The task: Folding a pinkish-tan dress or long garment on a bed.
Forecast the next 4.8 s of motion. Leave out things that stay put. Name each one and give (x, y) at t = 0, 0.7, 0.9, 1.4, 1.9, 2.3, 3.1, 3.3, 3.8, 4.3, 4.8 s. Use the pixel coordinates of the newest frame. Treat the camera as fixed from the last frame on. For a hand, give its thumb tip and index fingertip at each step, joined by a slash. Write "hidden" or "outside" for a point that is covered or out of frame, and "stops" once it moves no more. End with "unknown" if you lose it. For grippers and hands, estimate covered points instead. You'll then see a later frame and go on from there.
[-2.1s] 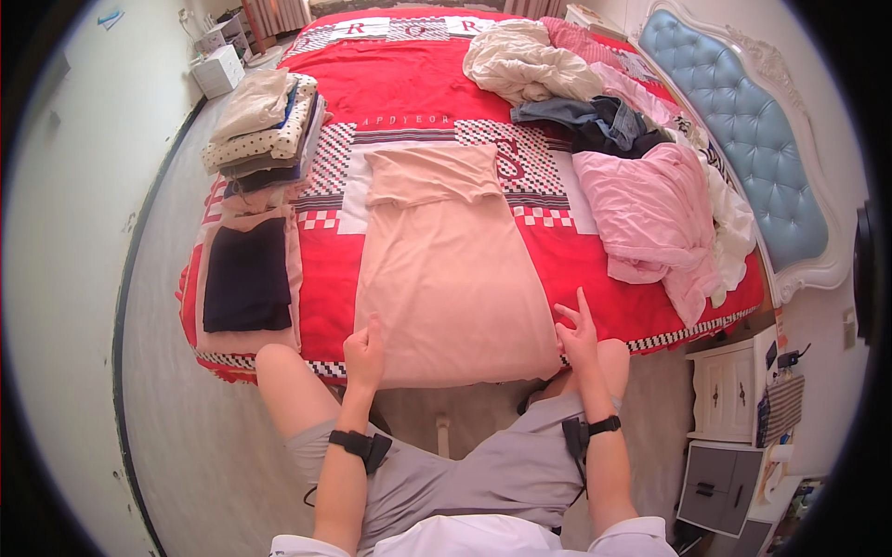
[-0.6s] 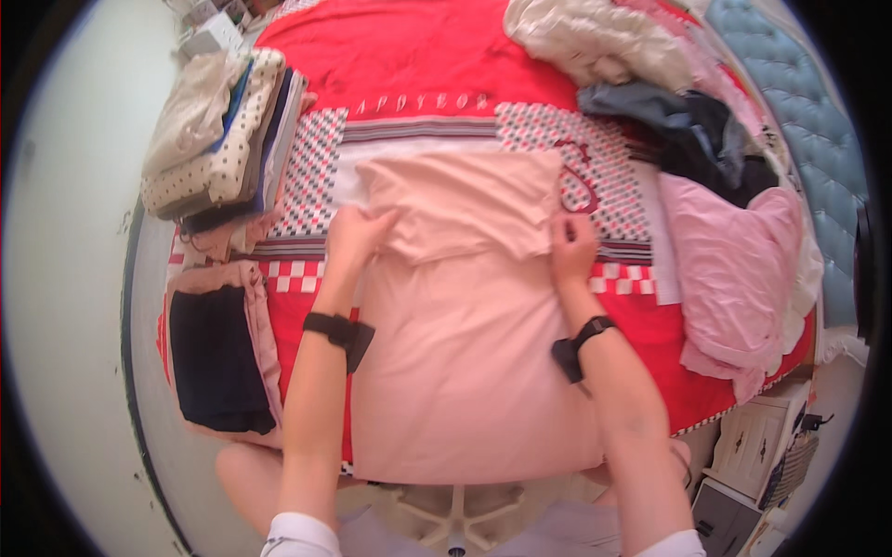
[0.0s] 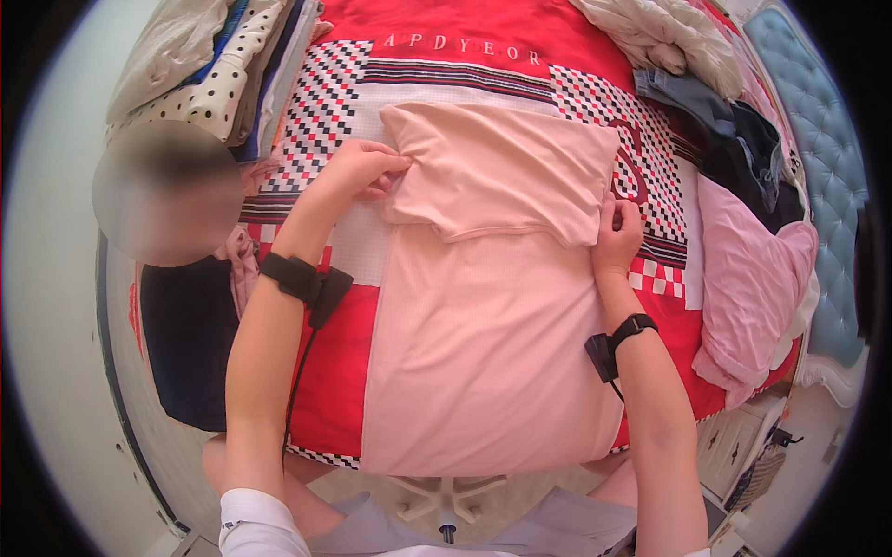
left hand: (408, 159)/(402, 166) (421, 170)/(408, 185) (428, 174)/(407, 187) (408, 110)/(403, 112) (393, 121)/(376, 123) (401, 167)/(380, 174) (419, 185)/(388, 179) (457, 161)/(440, 121) (460, 166)/(441, 104) (459, 186)/(451, 115) (401, 307)/(356, 252)
right hand: (609, 198)/(609, 214) (607, 198)/(608, 215) (611, 200)/(611, 217) (596, 145)/(593, 174) (614, 129)/(613, 142) (591, 179)/(595, 184) (596, 196)/(614, 188) (567, 186)/(586, 148) (603, 164)/(617, 125) (565, 175)/(581, 130) (636, 259)/(622, 266)

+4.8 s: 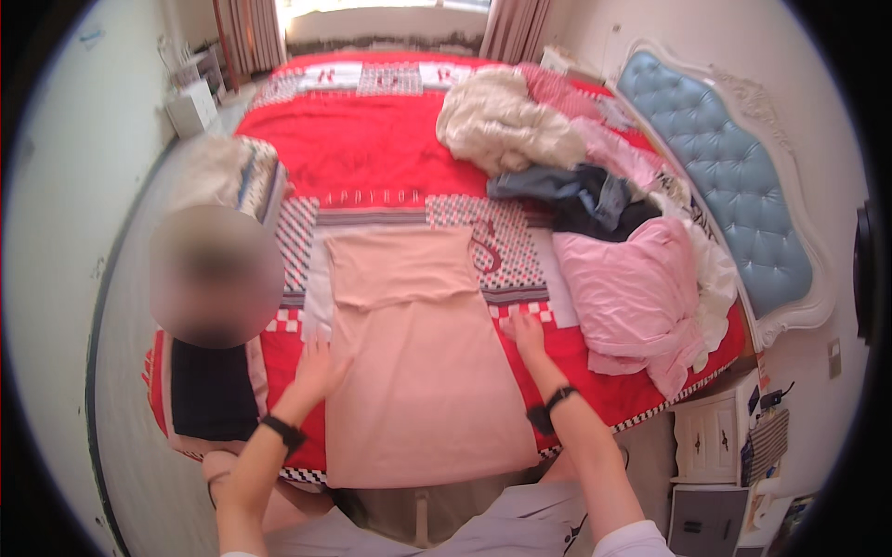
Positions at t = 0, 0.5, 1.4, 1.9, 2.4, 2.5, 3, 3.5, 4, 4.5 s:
pinkish-tan dress: (421, 359) (422, 356) (417, 359) (420, 354) (423, 394) (423, 395) (425, 397) (418, 394) (417, 389) (411, 366)
left hand: (352, 360)/(322, 325) (348, 442)/(336, 429) (351, 255)/(342, 258) (338, 269)/(333, 265) (340, 393)/(345, 388) (340, 392)/(345, 389) (366, 364)/(350, 349) (387, 346)/(368, 313) (347, 306)/(338, 312) (347, 254)/(331, 265)
right hand: (517, 309)/(510, 318) (515, 414)/(519, 414) (476, 238)/(481, 234) (501, 242)/(494, 245) (505, 372)/(502, 367) (504, 375)/(501, 371) (489, 350)/(492, 332) (459, 327)/(467, 299) (484, 301)/(491, 298) (473, 257)/(485, 255)

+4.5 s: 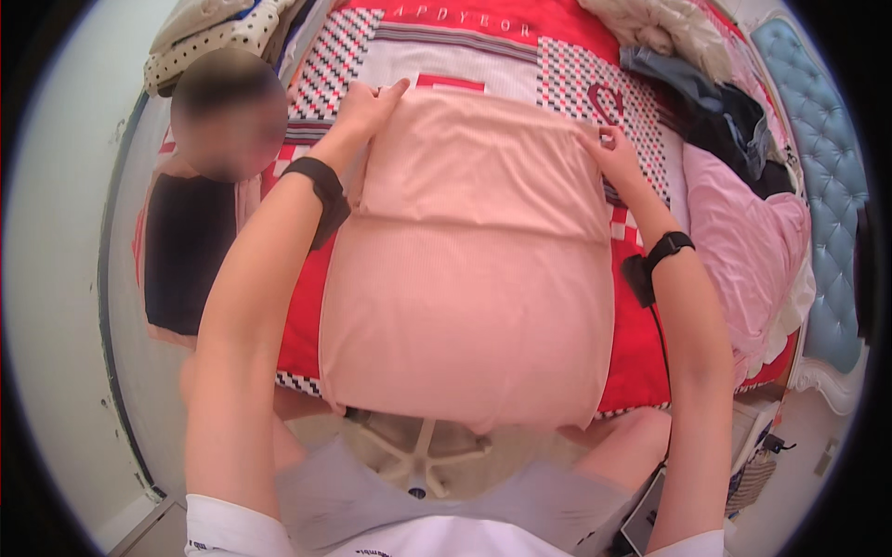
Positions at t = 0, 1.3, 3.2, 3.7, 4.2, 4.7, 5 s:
pinkish-tan dress: (474, 258) (481, 284) (486, 247) (503, 211) (489, 279) (482, 285) (485, 289)
left hand: (410, 83)/(384, 97) (331, 377)/(332, 368) (421, 103)/(411, 100) (405, 56)/(401, 48) (374, 306)/(378, 304) (375, 310)/(377, 300) (365, 330)/(371, 323)
right hand: (587, 132)/(599, 134) (591, 411)/(591, 399) (595, 140)/(590, 137) (650, 116)/(646, 103) (591, 338)/(591, 318) (578, 340)/(572, 323) (586, 351)/(581, 336)

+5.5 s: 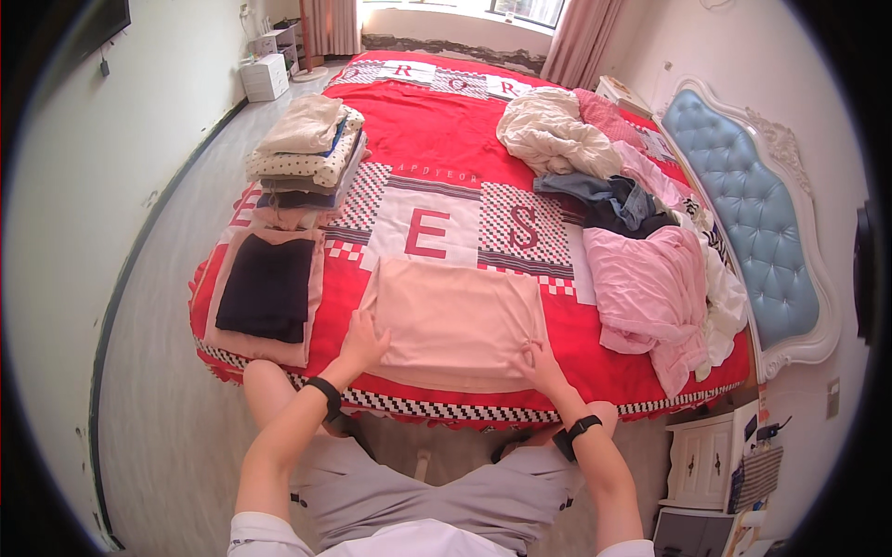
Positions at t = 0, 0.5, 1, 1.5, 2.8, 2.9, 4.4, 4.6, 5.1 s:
left hand: (389, 333)/(376, 322) (398, 287)/(393, 287) (388, 322)/(381, 320) (381, 349)/(368, 343) (353, 349)/(346, 348) (352, 349)/(345, 348) (391, 358)/(374, 362) (388, 357)/(380, 358) (392, 235)/(399, 241)
right hand: (513, 363)/(525, 347) (517, 310)/(521, 312) (519, 352)/(523, 351) (524, 364)/(534, 364) (530, 369)/(538, 370) (531, 367)/(539, 368) (531, 361)/(534, 365) (513, 368)/(516, 370) (553, 259)/(544, 259)

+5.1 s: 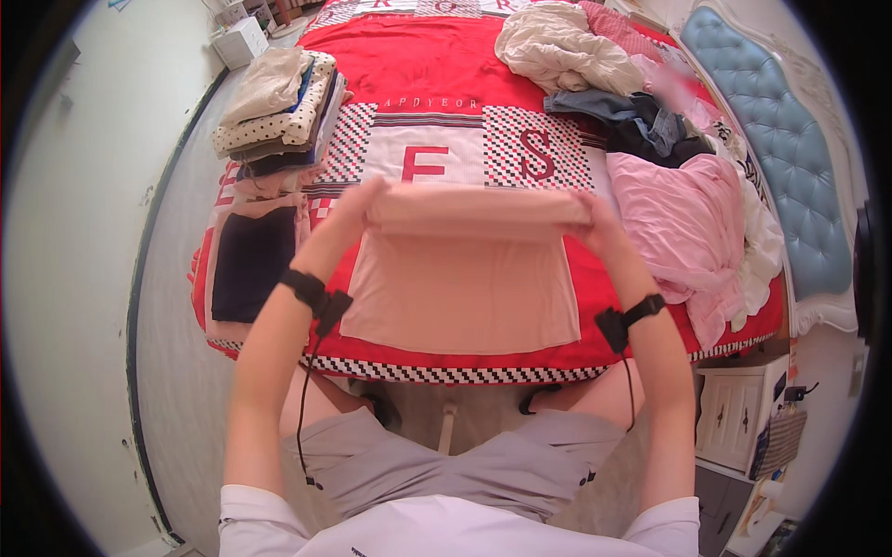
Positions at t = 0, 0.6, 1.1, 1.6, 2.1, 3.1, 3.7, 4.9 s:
pinkish-tan dress: (467, 262) (467, 269) (466, 276) (467, 277) (468, 277) (466, 282) (458, 278) (462, 272)
left hand: (380, 184)/(390, 188) (396, 220)/(403, 213) (395, 273)/(400, 265) (395, 281)/(392, 285) (396, 281)/(390, 271) (410, 222)/(406, 220) (397, 197)/(376, 190) (393, 190)/(378, 196)
right hand: (575, 192)/(564, 192) (559, 223)/(547, 225) (554, 273)/(544, 273) (550, 288)/(547, 293) (553, 290)/(550, 299) (540, 226)/(539, 228) (543, 200)/(550, 202) (538, 191)/(546, 196)

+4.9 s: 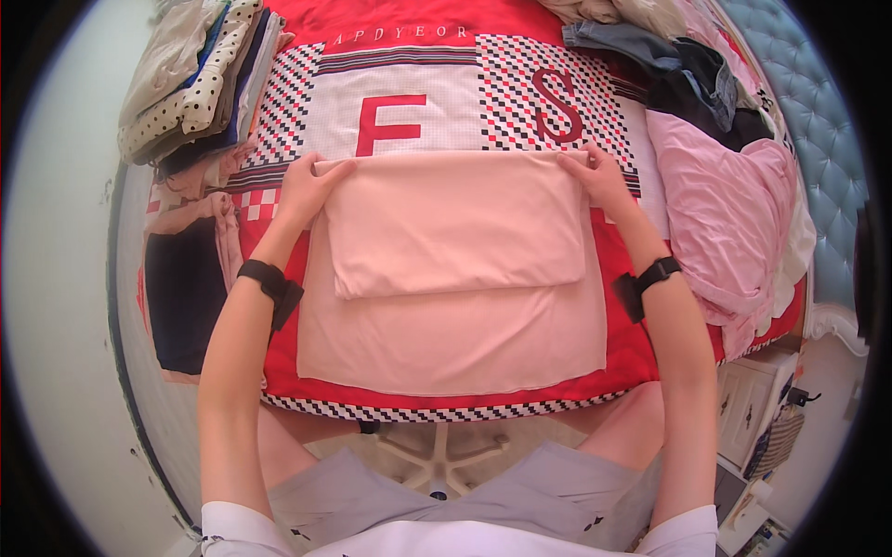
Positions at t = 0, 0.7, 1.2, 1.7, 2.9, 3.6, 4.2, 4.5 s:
pinkish-tan dress: (454, 267) (456, 263) (454, 266) (454, 266) (454, 266) (458, 255) (460, 302) (461, 300)
left hand: (351, 165)/(332, 174) (354, 164)/(346, 166) (404, 235)/(391, 185) (371, 281)/(375, 271) (387, 205)/(369, 170) (329, 325)/(325, 324) (315, 364)/(314, 375) (294, 349)/(303, 337)
right hand: (561, 161)/(569, 165) (565, 159)/(578, 162) (530, 240)/(546, 202) (557, 272)/(546, 257) (525, 218)/(545, 169) (595, 310)/(593, 312) (610, 353)/(613, 349) (632, 338)/(635, 325)

